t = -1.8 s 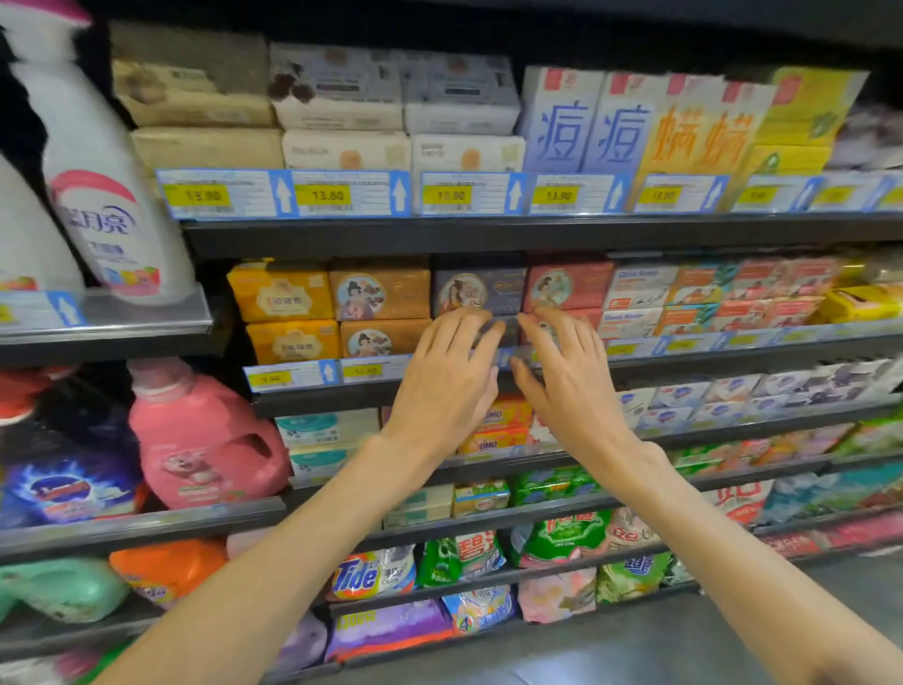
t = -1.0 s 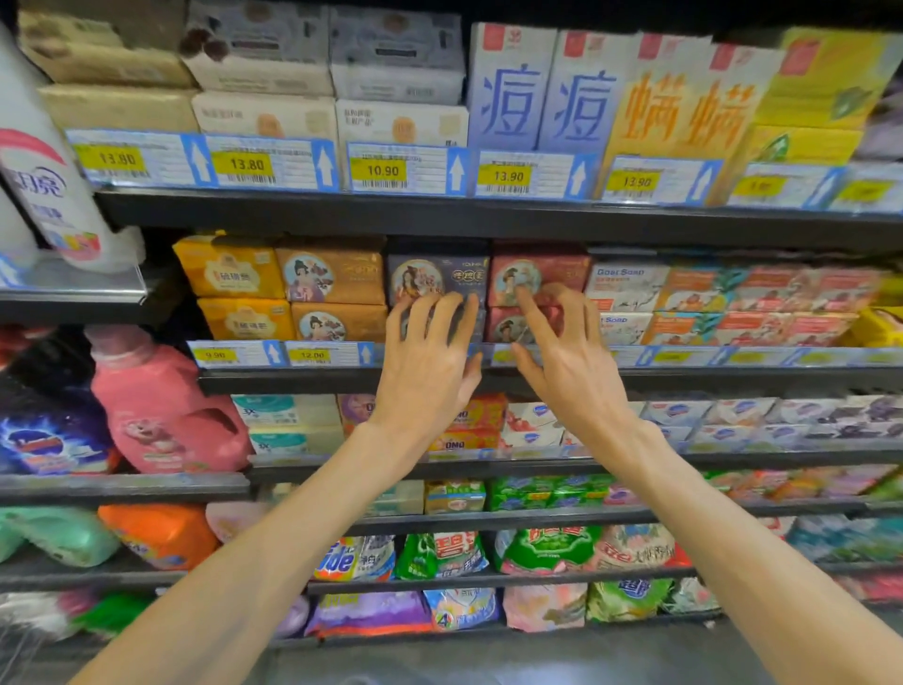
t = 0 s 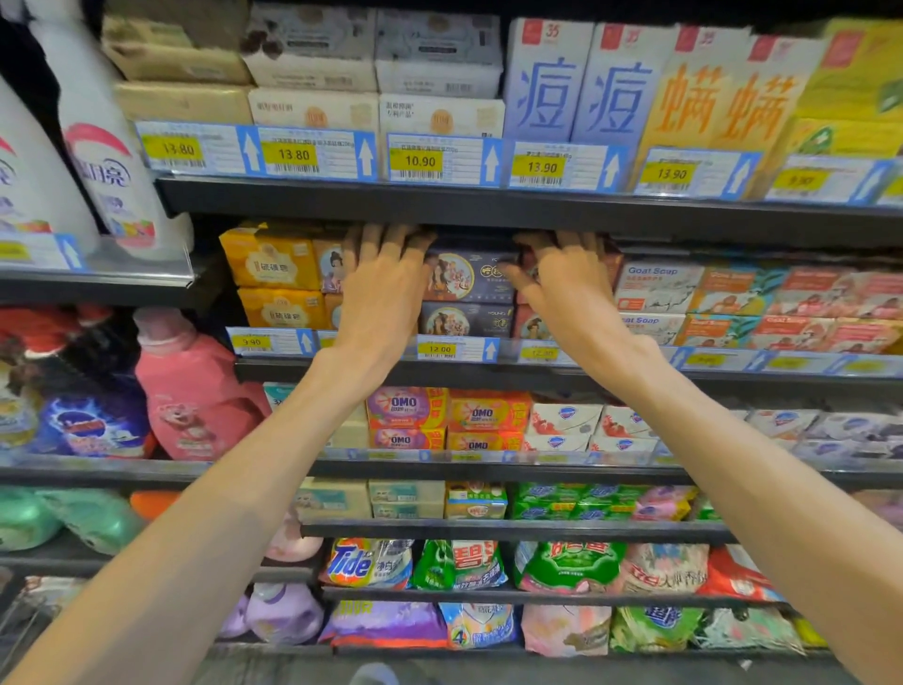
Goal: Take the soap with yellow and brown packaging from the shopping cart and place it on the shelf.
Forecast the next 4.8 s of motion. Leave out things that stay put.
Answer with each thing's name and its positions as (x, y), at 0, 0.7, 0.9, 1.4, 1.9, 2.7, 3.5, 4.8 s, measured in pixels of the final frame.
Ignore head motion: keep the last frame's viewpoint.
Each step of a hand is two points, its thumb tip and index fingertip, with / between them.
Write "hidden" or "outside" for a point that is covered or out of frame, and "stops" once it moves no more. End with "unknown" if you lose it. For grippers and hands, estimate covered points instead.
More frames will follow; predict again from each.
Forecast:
left hand: (420, 260)/(421, 231) (450, 274)/(448, 239) (510, 286)/(514, 256) (525, 267)/(520, 240) (529, 267)/(520, 244) (523, 319)/(525, 240) (595, 343)/(606, 305) (703, 350)/(678, 301)
right hand: (505, 263)/(525, 245) (533, 268)/(551, 245) (600, 280)/(618, 259) (618, 271)/(626, 253) (619, 270)/(627, 253) (621, 273)/(630, 254) (669, 309)/(679, 289) (725, 343)/(725, 304)

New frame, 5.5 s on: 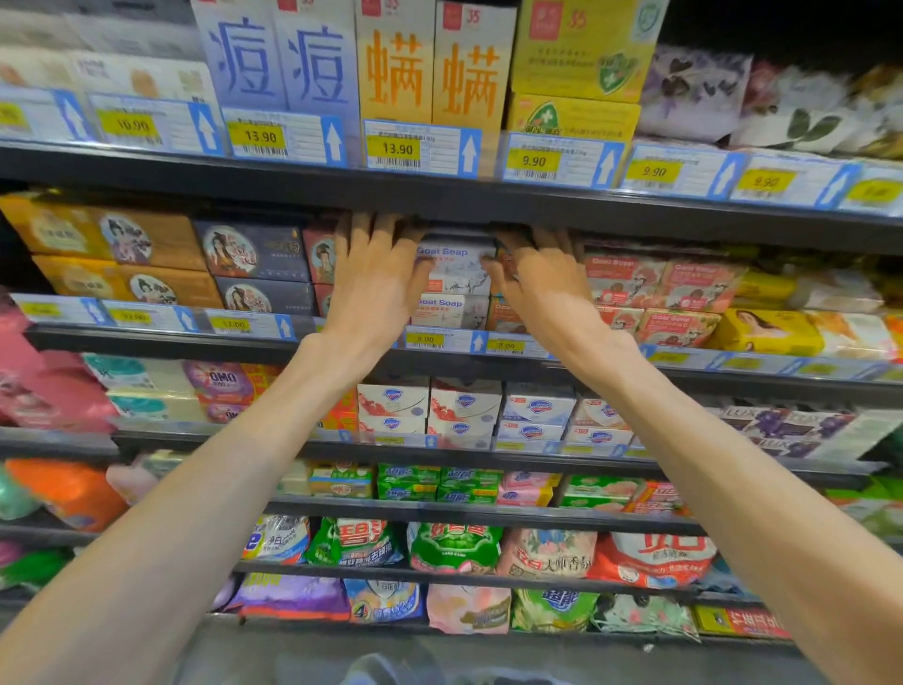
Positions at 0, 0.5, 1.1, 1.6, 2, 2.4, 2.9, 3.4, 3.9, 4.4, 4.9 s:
left hand: (420, 258)/(404, 242) (413, 261)/(402, 243) (504, 267)/(491, 249) (504, 269)/(485, 256) (511, 267)/(499, 235) (617, 342)/(634, 306) (636, 346)/(628, 302) (646, 347)/(628, 301) (594, 280)/(568, 272) (598, 276)/(558, 277) (603, 282)/(565, 282)
right hand: (488, 258)/(498, 238) (486, 256)/(500, 252) (572, 268)/(595, 267) (566, 267)/(587, 264) (569, 268)/(593, 264) (643, 335)/(656, 305) (678, 339)/(693, 304) (683, 340)/(695, 299) (658, 274)/(673, 279) (646, 271)/(661, 279) (648, 271)/(658, 265)

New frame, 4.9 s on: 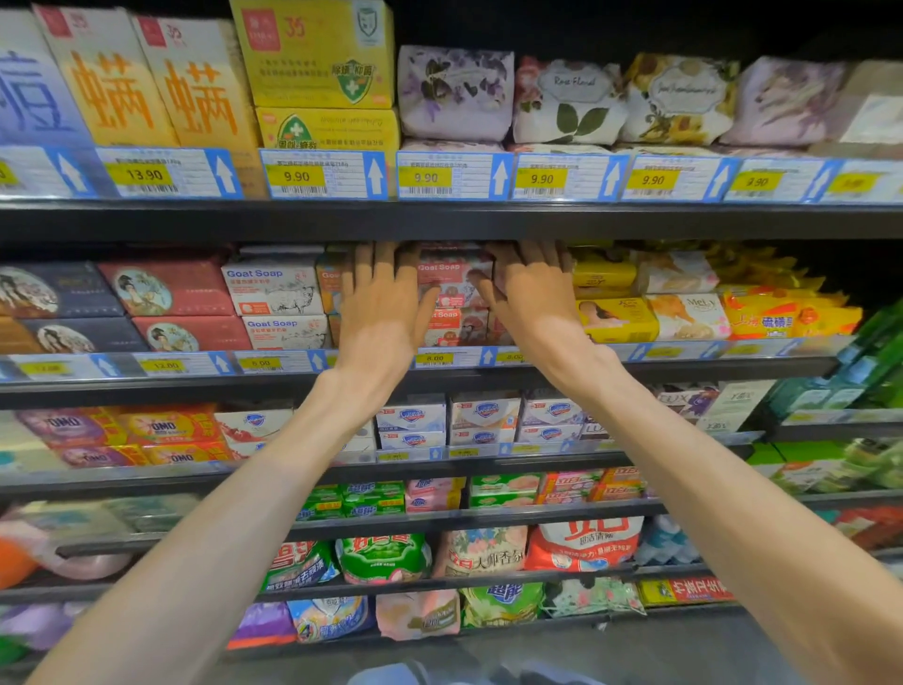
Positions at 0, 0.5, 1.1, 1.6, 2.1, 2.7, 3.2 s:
left hand: (431, 288)/(400, 290) (517, 277)/(497, 253) (493, 277)/(479, 280) (478, 278)/(459, 260) (407, 276)/(393, 260) (409, 278)/(396, 262) (424, 287)/(399, 275)
right hand: (478, 272)/(498, 264) (568, 273)/(591, 284) (572, 275)/(588, 299) (562, 272)/(584, 271) (475, 266)/(482, 246) (475, 267)/(490, 273) (477, 271)/(490, 247)

